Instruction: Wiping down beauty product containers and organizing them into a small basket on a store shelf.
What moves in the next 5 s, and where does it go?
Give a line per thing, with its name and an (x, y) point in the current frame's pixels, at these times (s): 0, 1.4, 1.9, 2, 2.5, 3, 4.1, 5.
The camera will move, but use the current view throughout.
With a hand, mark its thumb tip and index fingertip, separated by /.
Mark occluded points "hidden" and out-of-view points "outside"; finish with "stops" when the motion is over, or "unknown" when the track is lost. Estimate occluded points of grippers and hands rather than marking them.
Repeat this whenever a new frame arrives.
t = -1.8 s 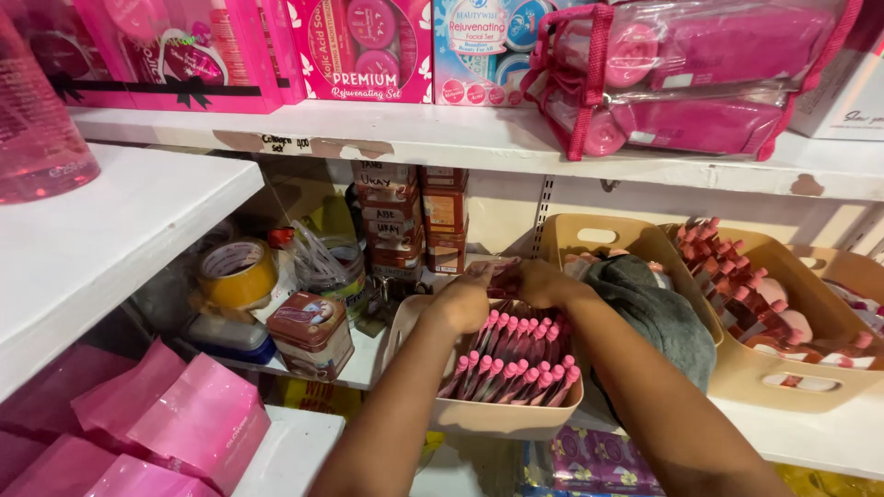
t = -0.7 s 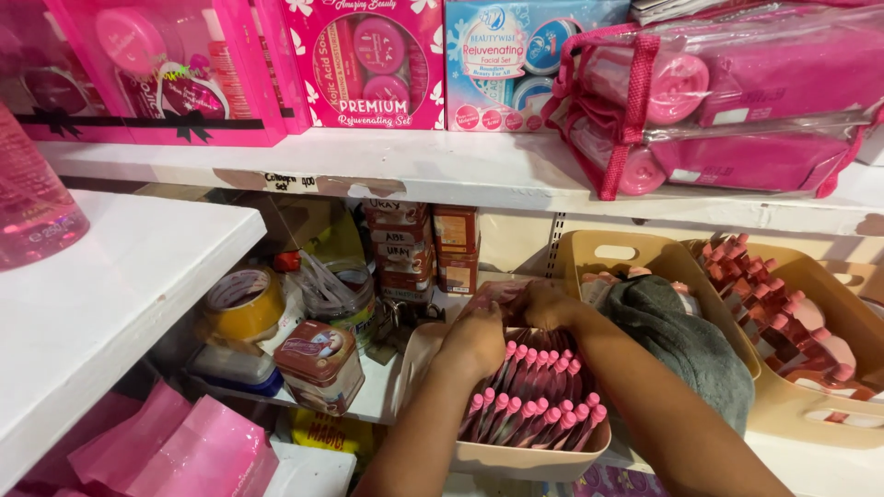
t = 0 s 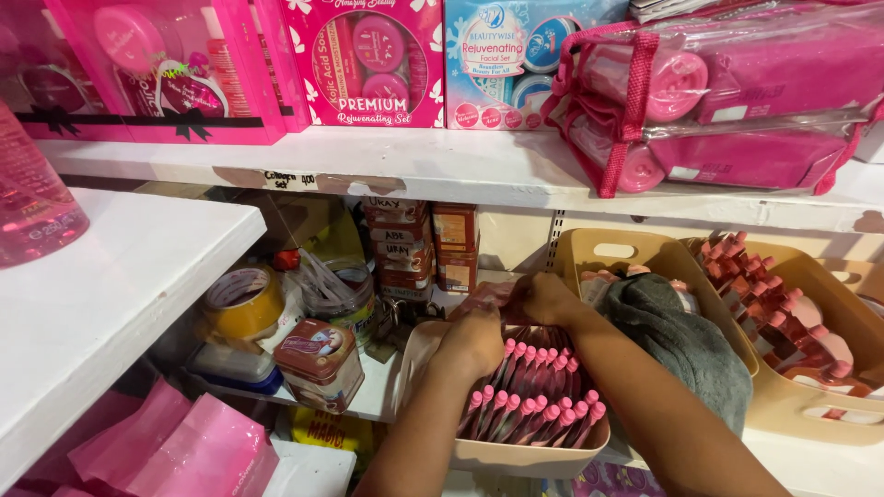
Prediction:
dark grey cloth: (682, 342) (682, 342) (682, 342) (682, 342) (648, 397) (587, 430) (612, 445) (574, 311)
pink twin spout pouch: (497, 298) (511, 297) (524, 305) (521, 302) (517, 318) (532, 350) (603, 342) (520, 354)
left hand: (488, 333)/(490, 313) (486, 325)/(481, 285) (510, 309)/(498, 274) (510, 299)/(521, 288) (455, 283)/(518, 277) (496, 298)/(556, 289) (501, 315)/(525, 285) (481, 298)/(530, 295)
right hand: (516, 305)/(512, 301) (525, 270)/(525, 263) (568, 267)/(562, 264) (568, 274)/(562, 263) (635, 316)/(631, 290) (565, 338)/(554, 285) (627, 356)/(636, 312) (560, 346)/(540, 307)

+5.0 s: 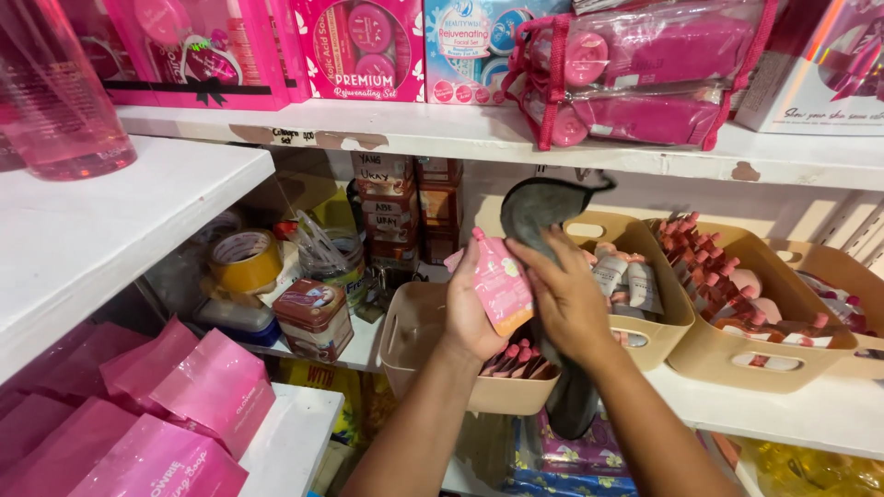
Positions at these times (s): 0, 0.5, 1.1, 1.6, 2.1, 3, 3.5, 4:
dark grey cloth: (552, 276) (600, 345) (617, 300) stops
pink twin spout pouch: (500, 283) (446, 270) (467, 318) (480, 327) hidden hidden hidden hidden
left hand: (470, 239)/(508, 236) (408, 244)/(435, 241) (469, 323)/(470, 302) (485, 326)/(482, 328) (466, 273)/(478, 252) (472, 287)/(477, 252) (471, 283)/(482, 248) (474, 283)/(479, 267)
right hand: (530, 273)/(515, 241) (582, 267)/(580, 264) (476, 318)/(452, 291) (489, 318)/(466, 305) (516, 259)/(505, 254) (489, 273)/(498, 268) (491, 268)/(506, 268) (484, 277)/(482, 263)

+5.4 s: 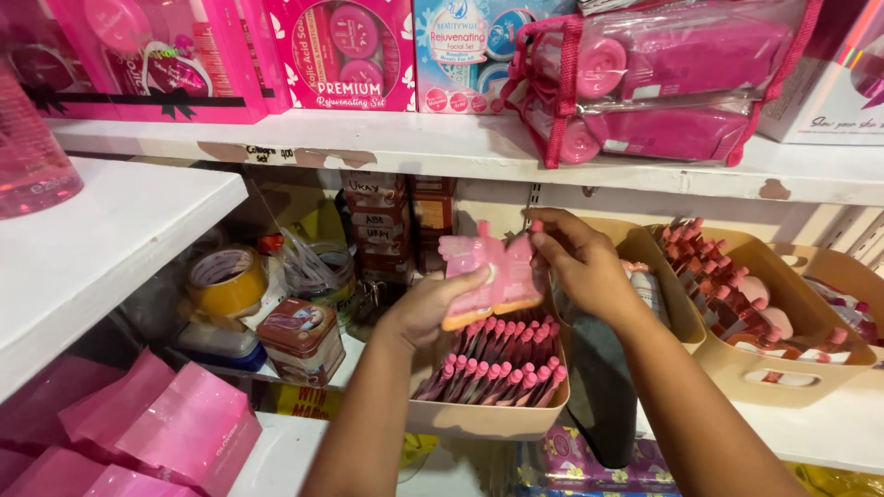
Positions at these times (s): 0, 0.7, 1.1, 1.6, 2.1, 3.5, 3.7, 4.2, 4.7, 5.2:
dark grey cloth: (602, 380) (492, 269) (495, 300) (502, 304) (583, 427) (583, 362) (610, 346) (604, 359) stops
pink twin spout pouch: (492, 273) (537, 264) (537, 286) (492, 314) (560, 285) (522, 286) (468, 273) (430, 298) (447, 320) (429, 325)
left hand: (483, 271)/(498, 276) (462, 278)/(498, 263) (462, 280)/(502, 273) (455, 278)/(502, 260) (510, 308)/(522, 287) (460, 248)/(520, 239) (399, 239)/(450, 236) (390, 251)/(421, 273) (381, 253)/(377, 250) (425, 309)/(426, 329)
right hand: (538, 238)/(529, 217) (500, 338)/(461, 299) (501, 349)/(468, 313) (507, 377)/(482, 309) (599, 293)/(605, 256) (589, 260)/(568, 224) (600, 244)/(592, 219) (498, 270)/(501, 203) (467, 288)/(478, 287) (419, 352)/(430, 330)

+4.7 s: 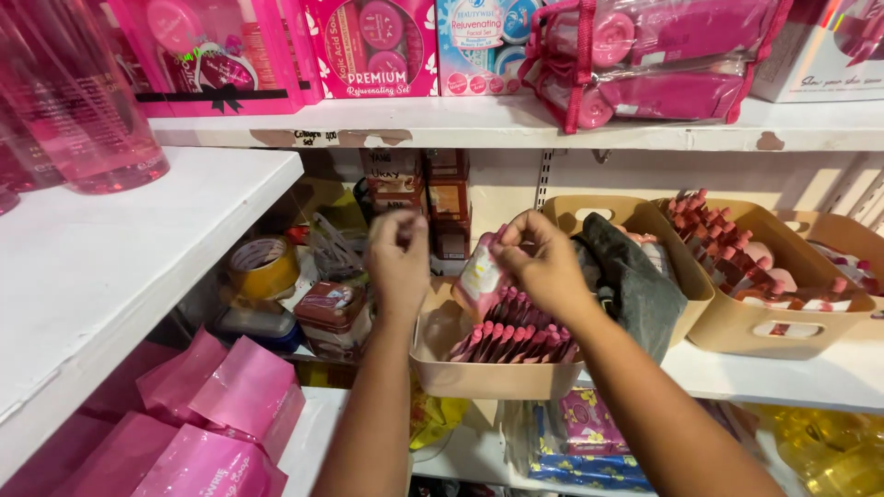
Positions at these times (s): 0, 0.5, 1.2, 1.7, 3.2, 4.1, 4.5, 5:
pink twin spout pouch: (481, 276) (461, 287) (474, 333) (458, 323) hidden hidden hidden hidden
left hand: (421, 218)/(416, 218) (456, 274)/(456, 295) (458, 344)/(486, 325) (470, 346)/(463, 342) (484, 293)/(488, 278) (484, 301)/(484, 295) stops
right hand: (497, 248)/(507, 246) (456, 308)/(464, 288) (519, 316)/(519, 284) (529, 310)/(523, 297) (501, 297)/(497, 293) (499, 309)/(494, 306) (496, 310)/(494, 307) (490, 302)/(483, 285)

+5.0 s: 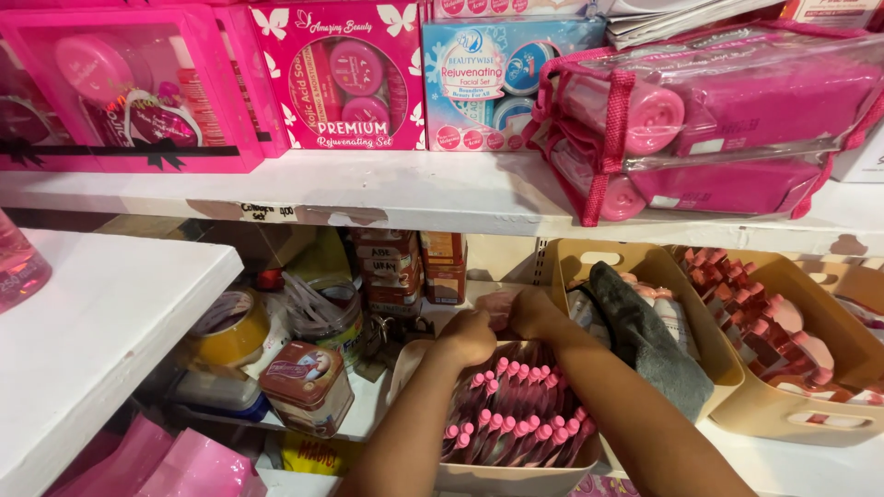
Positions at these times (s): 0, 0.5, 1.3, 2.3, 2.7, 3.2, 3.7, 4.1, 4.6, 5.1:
dark grey cloth: (649, 338) (649, 338) (649, 338) (589, 413) (580, 402) (596, 428) (656, 396) (590, 370) (602, 329) (658, 320)
pink twin spout pouch: (497, 312) (495, 303) (534, 290) (547, 343) (544, 353) (592, 325) (575, 328) (509, 285) (538, 305) (443, 303)
left hand: (487, 331)/(485, 322) (497, 315)/(455, 270) (516, 295)/(515, 255) (525, 302)/(567, 298) (518, 305)/(567, 300) (511, 296)/(543, 272) (523, 306)/(566, 298) (519, 275)/(572, 272) (497, 266)/(537, 262) (416, 272)/(445, 267)
right hand: (492, 328)/(484, 309) (507, 284)/(502, 277) (571, 258)/(565, 253) (586, 325)/(579, 286) (578, 318)/(575, 273) (597, 343)/(607, 287) (651, 313)/(665, 277) (554, 375)/(540, 336) (587, 305)/(577, 280) (585, 292)/(582, 276)

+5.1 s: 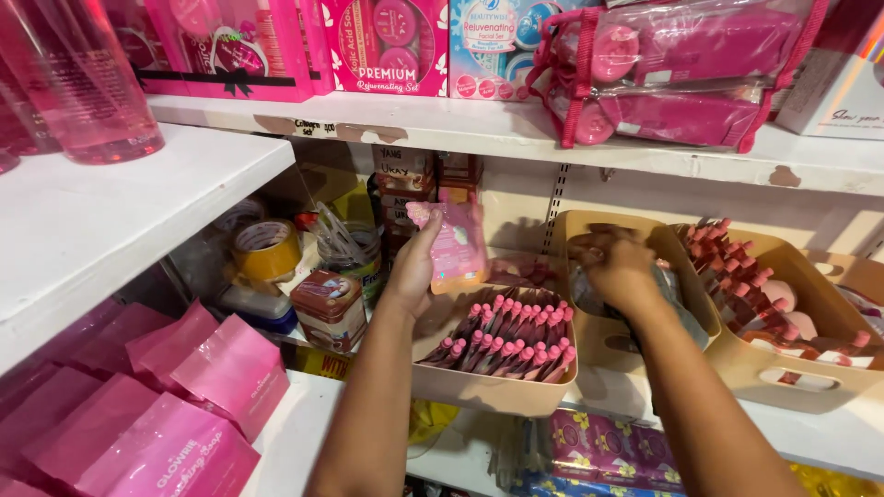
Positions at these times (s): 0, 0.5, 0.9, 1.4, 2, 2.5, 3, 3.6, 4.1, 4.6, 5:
dark grey cloth: (652, 297) (648, 305) (648, 305) (648, 305) (648, 305) (648, 305) (648, 305) (648, 305) (648, 305) (648, 305) (643, 316)
pink twin spout pouch: (453, 246) (451, 289) (457, 293) (473, 323) (475, 310) hidden hidden hidden hidden hidden hidden
pink twin spout pouch: hidden hidden hidden hidden hidden (511, 270) (509, 272) (510, 266) (518, 255) (527, 226) (528, 253)
left hand: (433, 215)/(458, 218) (450, 273)/(472, 298) (446, 316)/(465, 286) (477, 332)/(464, 301) (485, 317)/(464, 288) (481, 274)/(490, 268) (492, 281)/(485, 269) (495, 281)/(494, 279) (514, 277)/(486, 230) (519, 218)/(527, 228) (495, 231)/(535, 234)
right hand: (580, 256)/(580, 243) (476, 274)/(461, 232) (478, 271)/(470, 263) (466, 305)/(464, 294) (480, 306)/(476, 293) (538, 274)/(532, 258) (524, 279)/(528, 277) (502, 285)/(495, 272) (528, 238)/(523, 235) (578, 202)/(577, 202) (639, 249)/(648, 227)

